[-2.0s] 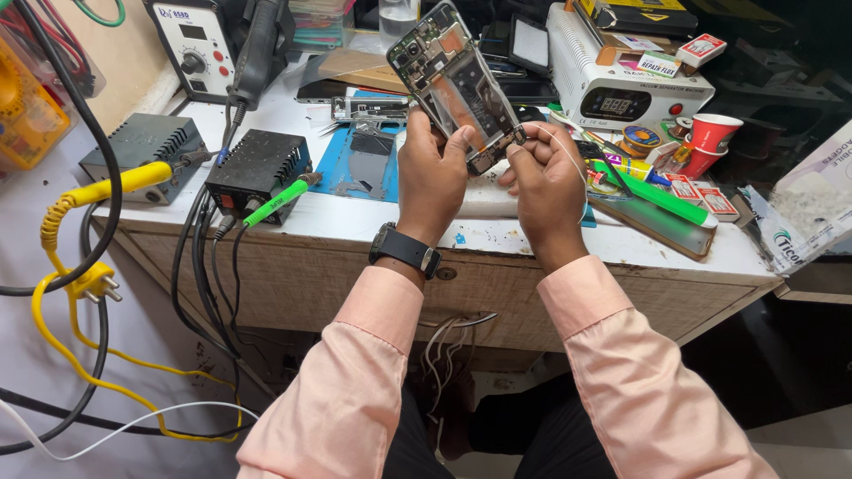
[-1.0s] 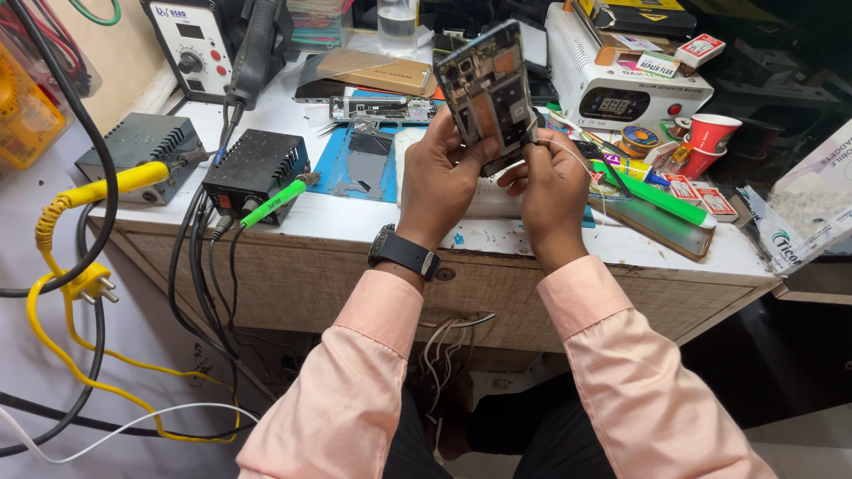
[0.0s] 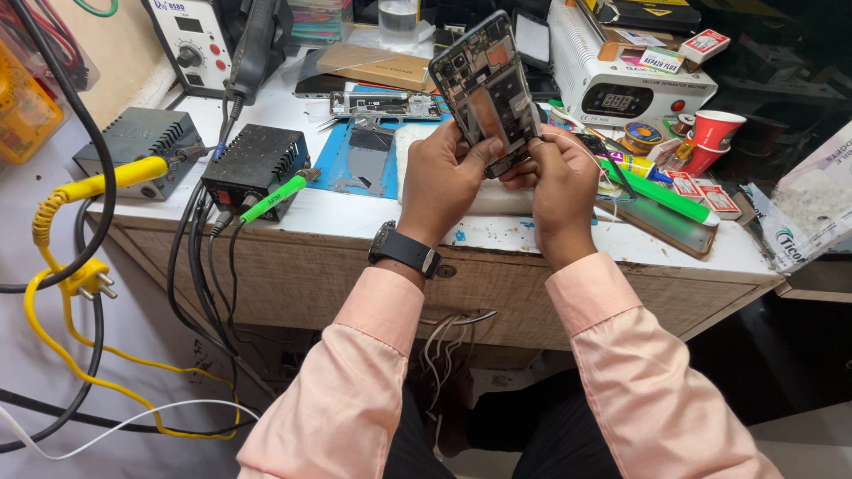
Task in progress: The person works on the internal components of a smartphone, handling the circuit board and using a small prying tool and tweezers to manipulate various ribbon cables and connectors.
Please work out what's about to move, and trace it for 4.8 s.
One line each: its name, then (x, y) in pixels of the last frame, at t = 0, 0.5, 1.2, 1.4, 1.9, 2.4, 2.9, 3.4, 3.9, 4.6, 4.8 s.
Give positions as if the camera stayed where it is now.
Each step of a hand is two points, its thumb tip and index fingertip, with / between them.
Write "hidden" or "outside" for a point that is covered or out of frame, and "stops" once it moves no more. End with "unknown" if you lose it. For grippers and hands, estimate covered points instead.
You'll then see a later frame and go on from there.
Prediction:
opened smartphone with exposed circuit board: (486, 94) (508, 105) (527, 109) (529, 111) (533, 116) (472, 87) (466, 90) (469, 91) (469, 91) (469, 92) (459, 91)
left hand: (496, 143)/(492, 132) (506, 155)/(505, 145) (507, 155)/(512, 139) (506, 155)/(512, 137) (507, 154)/(510, 142) (487, 132)/(481, 132) (480, 128)/(481, 128) (480, 132)/(480, 129) (479, 130)/(476, 132) (479, 132)/(477, 128) (470, 125)/(473, 126)
right hand: (539, 140)/(521, 131) (544, 129)/(524, 143) (550, 134)/(516, 140) (544, 139)/(515, 141) (538, 136)/(513, 137) (533, 153)/(545, 118) (512, 154)/(524, 119) (518, 144)/(529, 140) (523, 144)/(526, 142) (531, 140)/(529, 138) (533, 144)/(534, 130)

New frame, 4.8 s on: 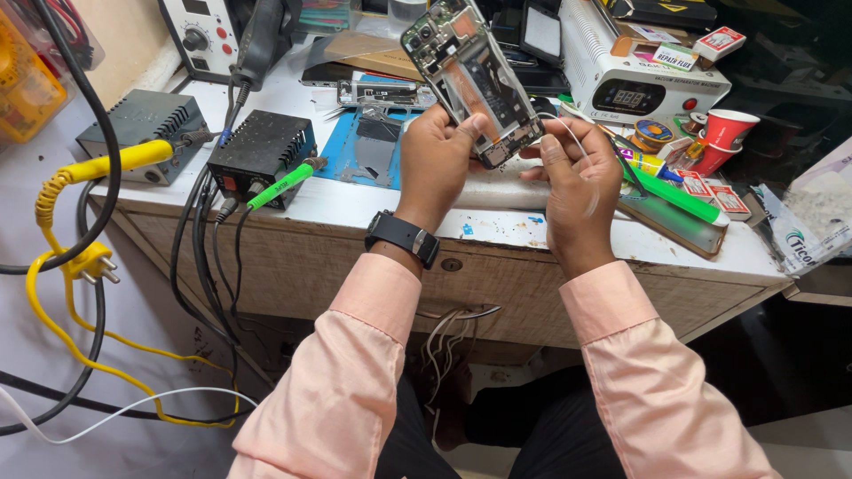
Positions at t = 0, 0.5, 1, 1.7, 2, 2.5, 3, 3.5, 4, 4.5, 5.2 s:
opened smartphone with exposed circuit board: (473, 81) (467, 84) (470, 86) (475, 84) (479, 86) (492, 88) stops
left hand: (483, 116)/(485, 118) (479, 113)/(483, 114) (479, 115)/(484, 115) (485, 118)/(486, 114) (489, 122)/(490, 116) (492, 128)/(494, 112) (492, 127)/(491, 124) (495, 129)/(495, 120) (493, 127)/(494, 113) (494, 129)/(487, 131) (497, 132)/(492, 132)
right hand: (547, 138)/(549, 123) (533, 147)/(537, 126) (530, 149)/(538, 123) (521, 155)/(537, 117) (529, 144)/(538, 116) (530, 147)/(531, 139) (526, 153)/(529, 136) (520, 152)/(526, 130) (535, 138)/(527, 128) (537, 146)/(528, 133) (539, 144)/(529, 131)

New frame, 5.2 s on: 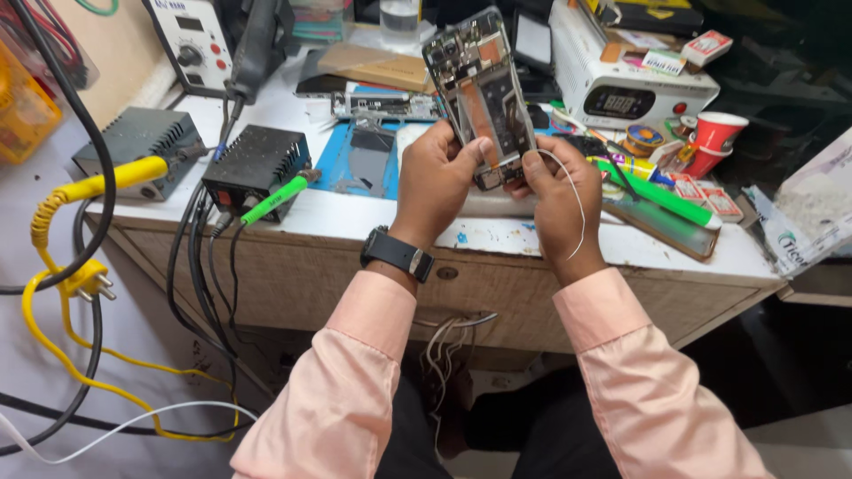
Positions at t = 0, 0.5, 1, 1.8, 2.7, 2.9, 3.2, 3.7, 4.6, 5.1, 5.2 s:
opened smartphone with exposed circuit board: (481, 98) (479, 99) (480, 98) (494, 73) (500, 179) (488, 167) (500, 171) (510, 179) stops
left hand: (486, 141)/(481, 141) (486, 141)/(483, 136) (484, 140)/(483, 136) (493, 121)/(491, 115) (485, 193)/(499, 175) (473, 172)/(481, 147) (484, 169)/(491, 152) (493, 178)/(501, 158) (495, 166)/(499, 150) stops
right hand: (527, 152)/(517, 139) (524, 155)/(516, 145) (527, 152)/(517, 140) (537, 136)/(533, 117) (534, 250)/(528, 219) (526, 234)/(524, 195) (559, 179)/(545, 154) (547, 163)/(569, 111) (523, 163)/(556, 111) (501, 165)/(498, 149) (505, 170)/(502, 157)

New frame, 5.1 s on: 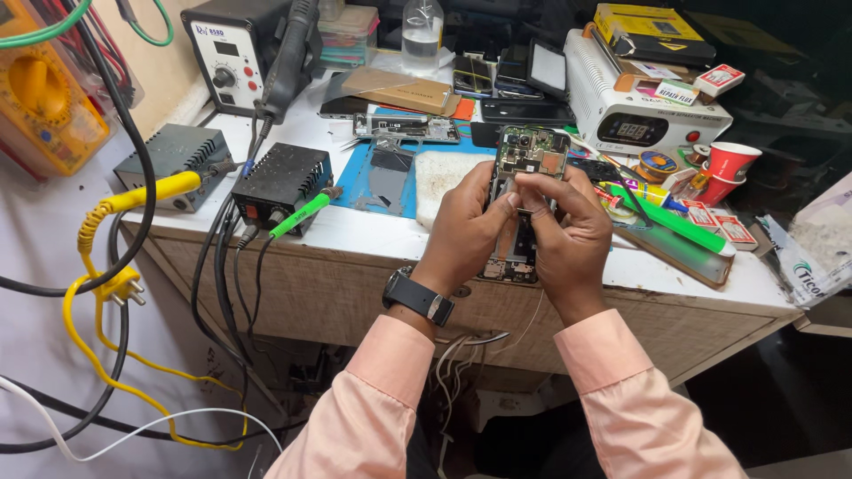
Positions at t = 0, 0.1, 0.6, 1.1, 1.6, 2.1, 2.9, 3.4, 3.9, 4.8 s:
right hand: (521, 191)/(519, 175) (525, 195)/(523, 183) (536, 205)/(524, 189) (537, 206)/(524, 192) (537, 205)/(524, 191) (535, 205)/(522, 191) (542, 195)/(589, 135) (535, 182)/(538, 114) (531, 179)/(521, 123) (534, 189)/(529, 134)

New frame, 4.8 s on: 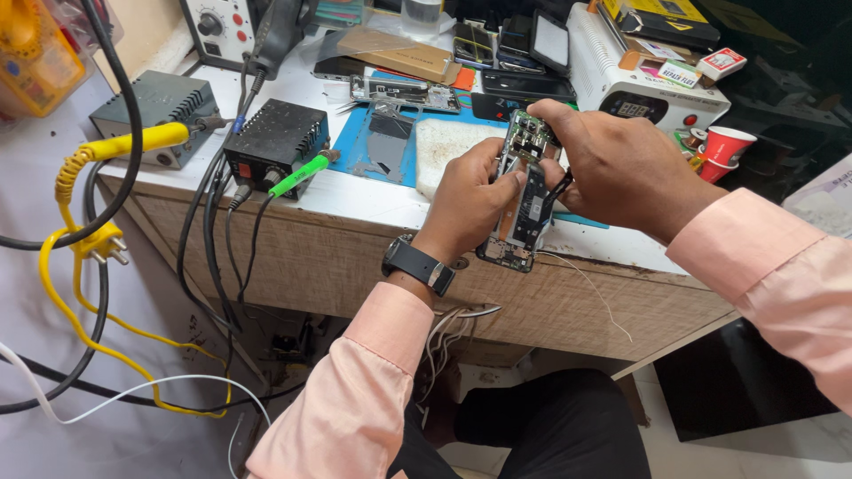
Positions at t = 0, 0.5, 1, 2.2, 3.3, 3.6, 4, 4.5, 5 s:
right hand: (543, 166)/(543, 107) (549, 168)/(545, 109) (541, 174)/(536, 115) (557, 166)/(558, 106) (547, 175)/(544, 111) (539, 175)/(538, 108) (544, 175)/(543, 108) (572, 166)/(568, 99) (541, 170)/(558, 88)

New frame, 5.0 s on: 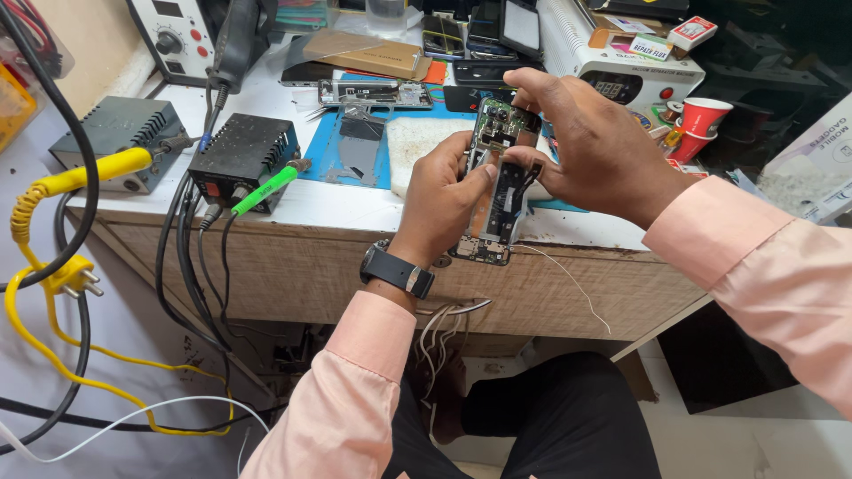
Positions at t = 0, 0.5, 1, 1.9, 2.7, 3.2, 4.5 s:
opened smartphone with exposed circuit board: (498, 182) (496, 183) (497, 184) (499, 168) (495, 150) (492, 156) (494, 164)
left hand: (491, 166)/(497, 147) (493, 166)/(497, 145) (491, 167)/(497, 147) (491, 160)/(493, 133) (488, 153)/(478, 124) (485, 154)/(483, 128) (486, 159)/(485, 131)
right hand: (508, 162)/(514, 77) (512, 161)/(507, 83) (510, 158)/(498, 96) (547, 140)/(552, 98) (506, 142)/(534, 87) (536, 152)/(516, 147) (544, 167)/(530, 164)

